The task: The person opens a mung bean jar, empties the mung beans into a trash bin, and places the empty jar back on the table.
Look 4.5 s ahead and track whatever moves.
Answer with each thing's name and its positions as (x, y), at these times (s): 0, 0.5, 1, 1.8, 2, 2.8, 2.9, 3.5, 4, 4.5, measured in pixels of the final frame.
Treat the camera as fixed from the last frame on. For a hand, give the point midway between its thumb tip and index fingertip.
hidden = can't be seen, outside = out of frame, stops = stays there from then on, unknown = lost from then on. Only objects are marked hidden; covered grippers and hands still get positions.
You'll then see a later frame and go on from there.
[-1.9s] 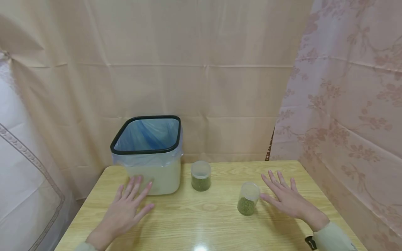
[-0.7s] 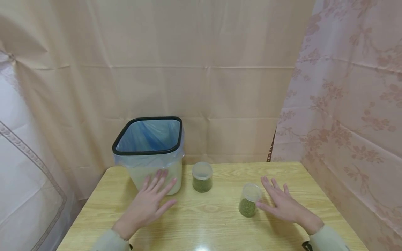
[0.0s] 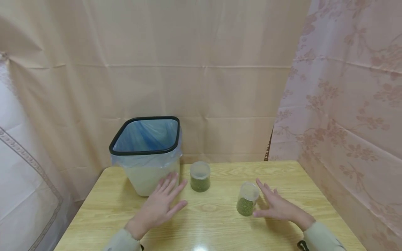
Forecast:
clear plastic mung bean jar: (247, 201) (247, 201) (245, 201) (240, 205) (237, 206) (227, 205) (226, 205) (222, 204) (220, 205) (219, 209)
round translucent jar lid: (249, 191) (249, 191) (248, 191) (241, 194) (239, 196) (224, 194) (223, 193) (214, 197) (208, 201) (207, 204)
left hand: (186, 192) (190, 194) (191, 195) (198, 199) (199, 199) (204, 196) (206, 196) (214, 196) (215, 203) (214, 206)
right hand: (256, 196) (250, 198) (245, 197) (238, 201) (236, 203) (226, 201) (225, 200) (220, 205) (218, 208) (217, 212)

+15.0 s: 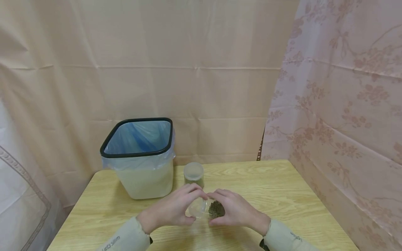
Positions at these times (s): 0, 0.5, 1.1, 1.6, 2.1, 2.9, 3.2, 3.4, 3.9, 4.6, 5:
round translucent jar lid: (197, 206) (196, 205) (195, 205) (196, 205) (192, 205) (187, 206) (185, 207) (183, 216) (179, 220) stops
left hand: (202, 208) (202, 207) (199, 203) (198, 205) (196, 205) (191, 206) (188, 209) (186, 215) (182, 218) (180, 223) (180, 222)

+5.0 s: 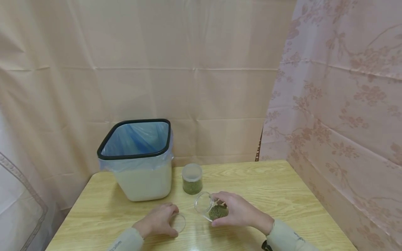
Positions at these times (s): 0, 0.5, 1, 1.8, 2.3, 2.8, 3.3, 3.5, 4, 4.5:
clear plastic mung bean jar: (211, 208) (211, 208) (212, 205) (212, 197) (213, 188) (210, 175) (203, 159) (200, 153) (187, 140) (178, 133)
left hand: (178, 224) (178, 225) (178, 225) (178, 218) (174, 208) (175, 185) (161, 160) (149, 147) (120, 136) (101, 143)
right hand: (211, 211) (211, 211) (211, 209) (212, 198) (212, 189) (209, 177) (202, 160) (199, 154) (187, 139) (178, 132)

